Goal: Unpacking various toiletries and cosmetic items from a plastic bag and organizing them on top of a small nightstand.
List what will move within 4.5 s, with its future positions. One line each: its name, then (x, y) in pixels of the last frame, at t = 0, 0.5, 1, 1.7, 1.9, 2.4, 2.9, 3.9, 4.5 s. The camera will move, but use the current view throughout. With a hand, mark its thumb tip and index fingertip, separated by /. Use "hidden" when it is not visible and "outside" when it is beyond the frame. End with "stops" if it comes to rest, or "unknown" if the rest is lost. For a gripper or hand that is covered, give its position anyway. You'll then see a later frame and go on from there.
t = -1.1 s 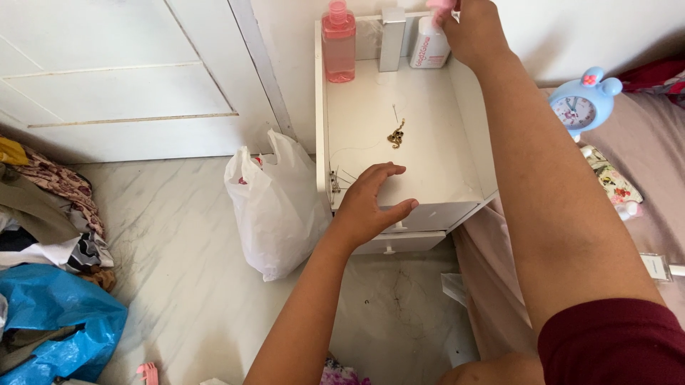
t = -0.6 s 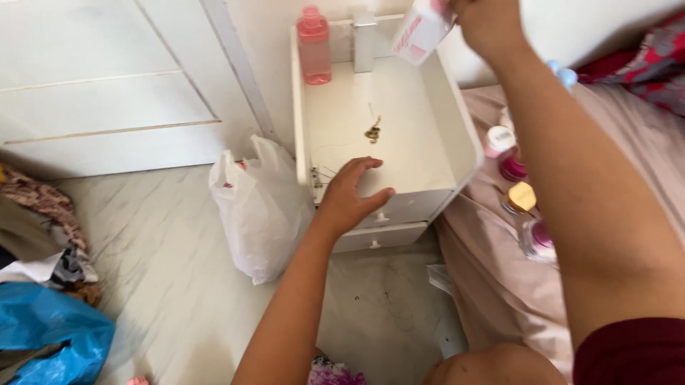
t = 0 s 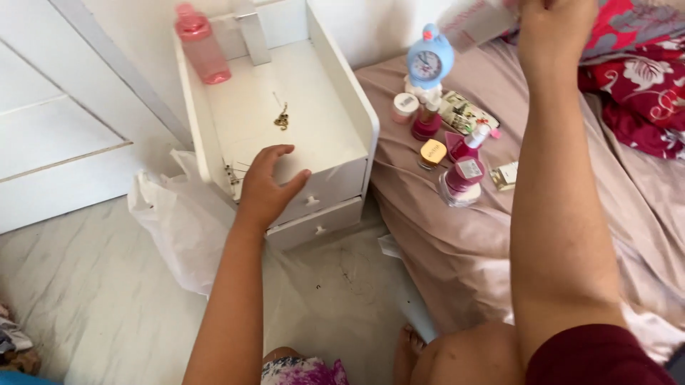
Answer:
white bottle with pink cap: (476, 21) (546, 106) (514, 138) (497, 152) (497, 152) (497, 152) (497, 152) hidden hidden
silver rectangular cosmetic box: (253, 34) (253, 34) (253, 34) (253, 34) (253, 34) (253, 34) (254, 38) (380, 36) (415, 116)
right hand: outside (579, 81)/(585, 69) (536, 115)/(543, 104) (503, 98)/(537, 58) (449, 39)/outside (273, 40)/outside (271, 39)/(258, 14) (393, 16)/outside (421, 107)/(427, 81)

